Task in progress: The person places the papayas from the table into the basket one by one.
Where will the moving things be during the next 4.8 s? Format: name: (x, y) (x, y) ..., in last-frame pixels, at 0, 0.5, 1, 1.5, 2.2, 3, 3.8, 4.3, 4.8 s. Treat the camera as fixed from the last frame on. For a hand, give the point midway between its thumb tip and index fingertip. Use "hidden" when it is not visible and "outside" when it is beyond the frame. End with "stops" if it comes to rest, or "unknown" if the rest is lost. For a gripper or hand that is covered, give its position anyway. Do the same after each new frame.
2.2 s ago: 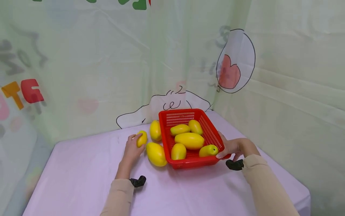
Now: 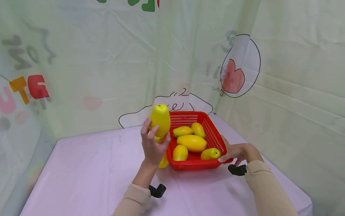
yellow papaya: (160, 122) (190, 143) (188, 152) (188, 156) stops
left hand: (171, 129) (200, 146) (201, 151) (200, 155) (197, 156) (163, 129) (173, 154) stops

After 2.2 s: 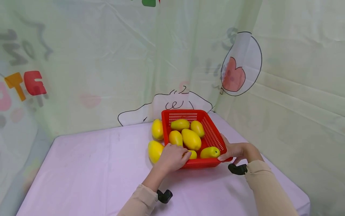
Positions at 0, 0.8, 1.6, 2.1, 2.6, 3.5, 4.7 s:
yellow papaya: (156, 152) (156, 152) (159, 153) (159, 153) (158, 153) (157, 153) (140, 155)
left hand: (197, 155) (162, 128) (172, 153) (173, 156) (172, 156) (171, 157) (156, 151)

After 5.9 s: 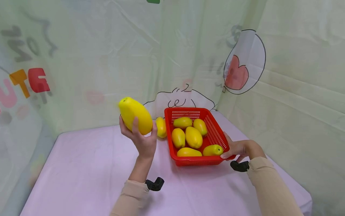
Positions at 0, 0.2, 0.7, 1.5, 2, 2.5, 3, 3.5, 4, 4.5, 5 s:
yellow papaya: (136, 116) (150, 121) (178, 131) (186, 137) (187, 138) (189, 139) (187, 132) (183, 136) stops
left hand: (153, 119) (168, 127) (193, 140) (199, 144) (200, 143) (201, 144) (204, 148) (202, 150) (201, 151) (187, 136) (161, 127)

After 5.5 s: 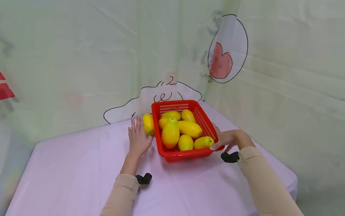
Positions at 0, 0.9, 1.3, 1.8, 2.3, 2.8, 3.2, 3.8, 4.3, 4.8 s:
yellow papaya: (148, 124) (148, 123) (146, 125) (146, 125) (143, 127) (142, 128) (146, 130) (145, 134) (142, 146) (137, 155)
left hand: (155, 126) (162, 131) (157, 130) (157, 130) (159, 129) (157, 130) (158, 130) (157, 134) (153, 143) (151, 150)

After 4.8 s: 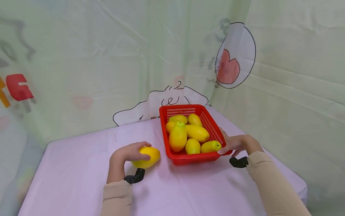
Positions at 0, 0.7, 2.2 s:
yellow papaya: (146, 157) (134, 148) (172, 124)
left hand: (159, 152) (144, 136) (184, 125)

